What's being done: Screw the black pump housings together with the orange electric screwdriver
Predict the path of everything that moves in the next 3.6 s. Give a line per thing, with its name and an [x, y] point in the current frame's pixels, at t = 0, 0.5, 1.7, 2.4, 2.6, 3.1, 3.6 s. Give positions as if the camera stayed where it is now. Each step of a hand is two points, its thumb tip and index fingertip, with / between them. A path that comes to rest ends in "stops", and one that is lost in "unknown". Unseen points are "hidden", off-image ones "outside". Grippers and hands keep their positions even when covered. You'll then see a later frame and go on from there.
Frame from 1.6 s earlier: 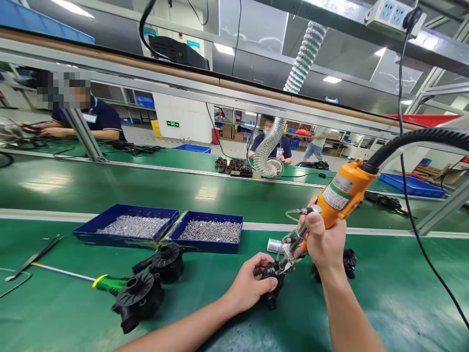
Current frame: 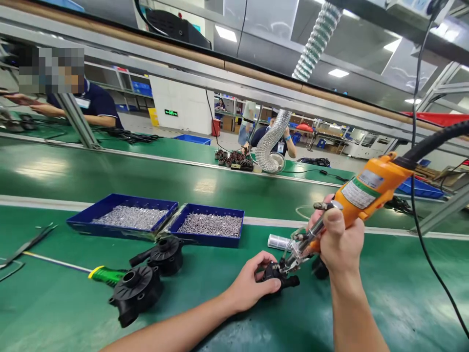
orange electric screwdriver: [347, 204] [350, 211] [373, 214] [365, 216] outside [405, 218] [393, 214]
left hand: [280, 289]/[275, 270] [280, 290]/[274, 271] [281, 290]/[281, 255] [280, 293]/[273, 265] [278, 281]/[263, 263] [279, 290]/[276, 267] [280, 289]/[276, 269]
right hand: [331, 210]/[329, 207] [321, 214]/[327, 210] [353, 221]/[339, 207] [330, 216]/[333, 212] [437, 237]/[397, 214] [415, 225]/[370, 204] [384, 223]/[357, 204]

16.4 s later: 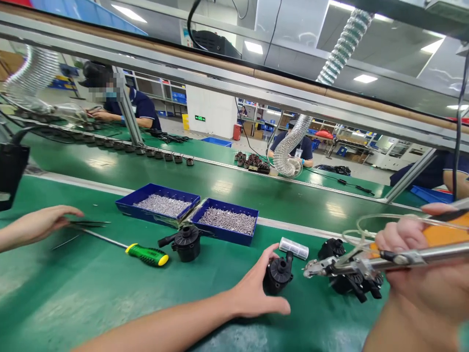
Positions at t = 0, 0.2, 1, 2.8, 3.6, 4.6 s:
orange electric screwdriver: hidden [420, 225] [361, 212] [445, 233] [380, 209] outside
black pump housing: [278, 274] [275, 273] [276, 273] [276, 268] [277, 271] [281, 283]
left hand: [288, 304]/[279, 245] [284, 278]/[278, 245] [285, 284]/[287, 253] [280, 279]/[270, 237] [286, 285]/[284, 253] [286, 318]/[281, 245]

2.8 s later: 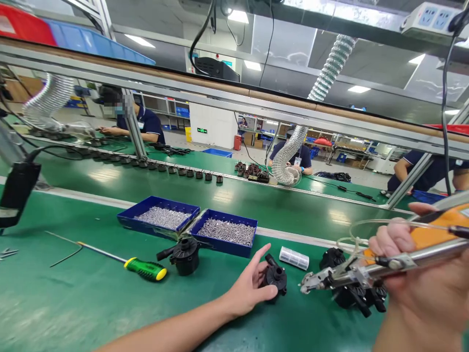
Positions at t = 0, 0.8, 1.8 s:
orange electric screwdriver: [429, 240] [368, 217] [459, 249]
black pump housing: [275, 280] [276, 284] [281, 296]
left hand: [278, 292]/[268, 247] [285, 299]/[283, 264] [286, 335]/[279, 256]
right hand: outside/[409, 210] [351, 224]/[342, 216] outside/[435, 221]

